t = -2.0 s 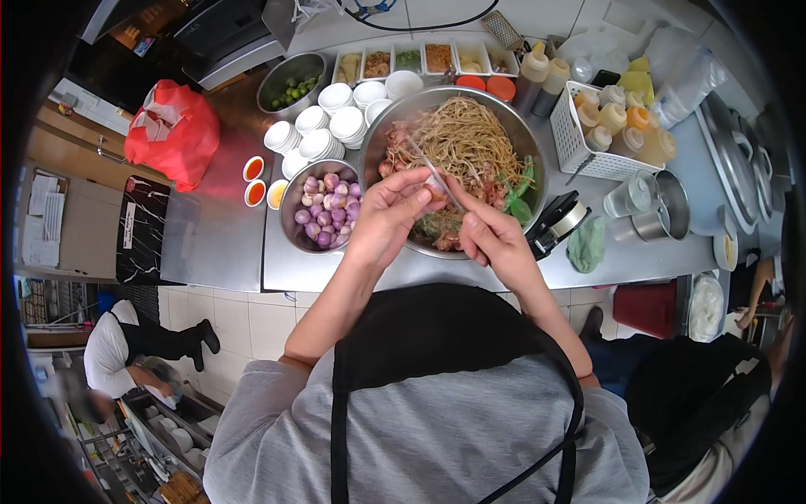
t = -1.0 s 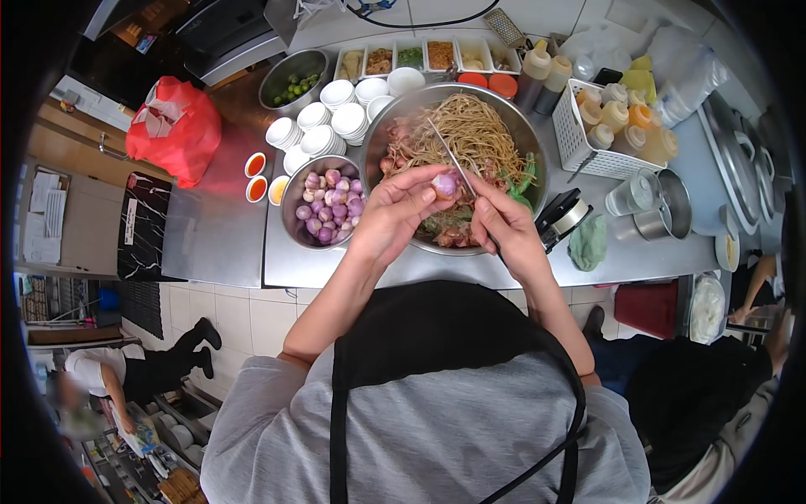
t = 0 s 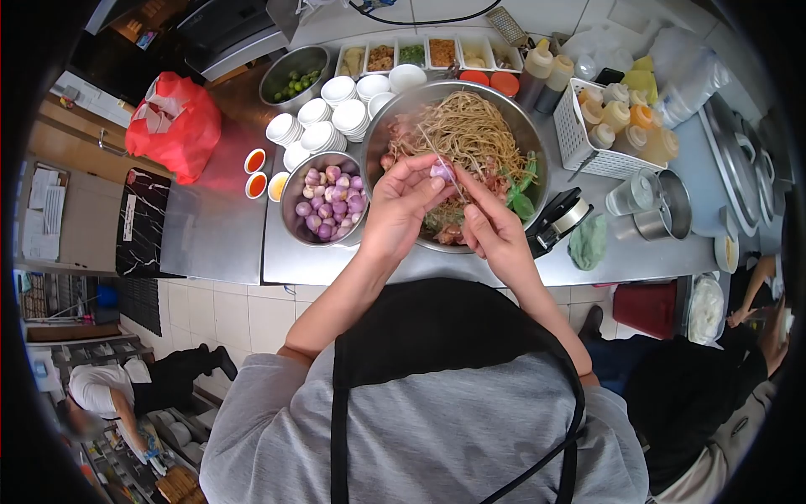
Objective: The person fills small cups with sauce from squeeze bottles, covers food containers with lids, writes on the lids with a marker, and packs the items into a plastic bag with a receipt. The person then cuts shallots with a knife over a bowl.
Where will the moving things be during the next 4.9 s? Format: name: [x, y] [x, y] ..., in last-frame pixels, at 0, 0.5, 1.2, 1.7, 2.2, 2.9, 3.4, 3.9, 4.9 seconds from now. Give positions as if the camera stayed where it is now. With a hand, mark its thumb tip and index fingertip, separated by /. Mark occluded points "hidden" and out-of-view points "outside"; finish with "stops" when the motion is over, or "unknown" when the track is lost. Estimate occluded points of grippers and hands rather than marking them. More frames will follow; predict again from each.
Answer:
black-handled kitchen knife: [455, 181] [464, 183] [467, 183] [460, 181] [491, 158] [462, 169] [462, 173] [503, 160] [462, 180]
right hand: [470, 205]/[459, 172] [474, 206]/[465, 169] [477, 209]/[477, 164] [474, 208]/[465, 169] [498, 191]/[493, 164] [477, 202]/[468, 170] [481, 207]/[467, 172] [509, 193]/[501, 162] [481, 214]/[468, 182]

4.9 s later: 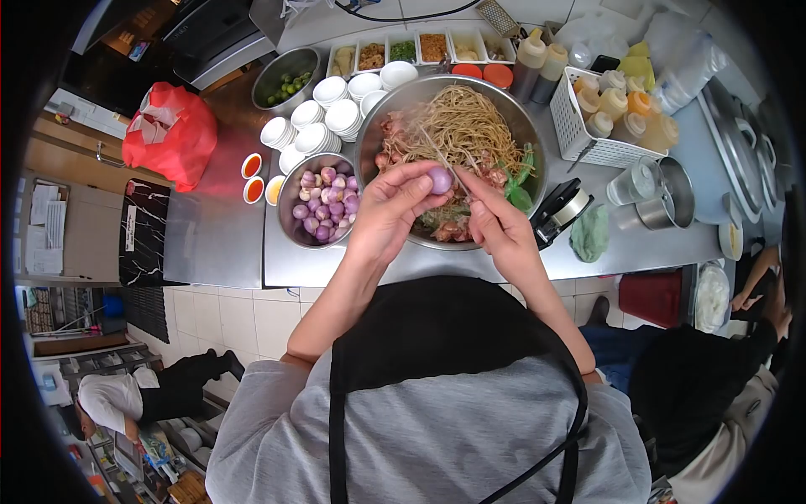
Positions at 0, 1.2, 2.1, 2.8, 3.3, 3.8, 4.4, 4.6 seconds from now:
black-handled kitchen knife: [453, 176] [487, 162] [405, 169] [430, 163] [436, 183] [428, 189] [432, 171] [431, 172]
shallot: hidden hidden [394, 172] [393, 165] [417, 177] [416, 187] [431, 190] [428, 180]
left hand: [423, 178]/[435, 163] [377, 168]/[383, 156] [392, 168]/[393, 163] [387, 167]/[389, 151] [406, 180]/[406, 165] [418, 192]/[417, 165] [430, 203]/[423, 171] [431, 190]/[419, 158]
right hand: [474, 210]/[460, 178] [501, 197]/[492, 169] [415, 177]/[412, 158] [426, 162]/[425, 145] [455, 214]/[449, 175] [445, 220]/[441, 180] [447, 212]/[443, 190] [449, 206]/[441, 175]

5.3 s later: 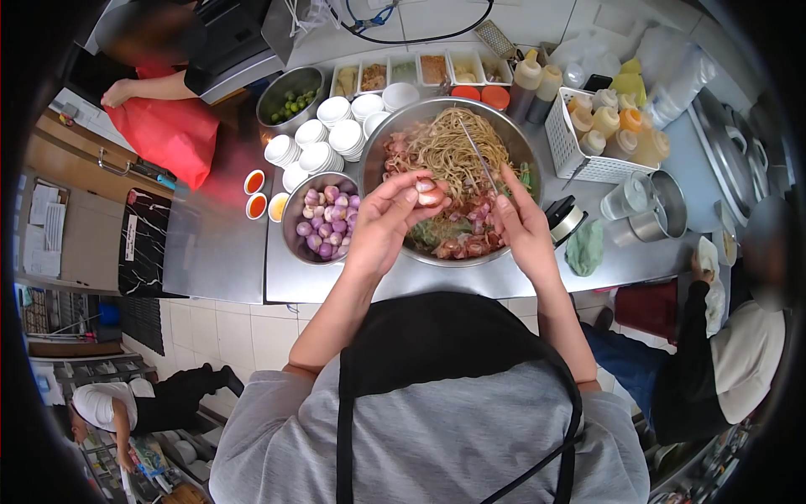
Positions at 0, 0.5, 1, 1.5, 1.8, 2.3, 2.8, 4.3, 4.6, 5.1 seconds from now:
black-handled kitchen knife: [489, 175] [449, 196] [458, 190] [476, 180] [497, 166] [448, 204] [454, 197] [451, 201] [455, 200] [458, 197]
left hand: [418, 195]/[427, 174] [429, 202]/[440, 174] [423, 194]/[438, 175] [418, 189]/[432, 181] [416, 192]/[428, 186] [413, 188]/[427, 175] [424, 198]/[434, 184] [430, 206]/[429, 183] stops
right hand: [498, 201]/[498, 172] [467, 226]/[452, 188] [475, 213]/[461, 185] [486, 206]/[476, 177] [503, 187]/[496, 159] [466, 223]/[453, 194] [468, 225]/[453, 191] [466, 227]/[449, 193] [471, 220]/[454, 198] [473, 219]/[454, 194]

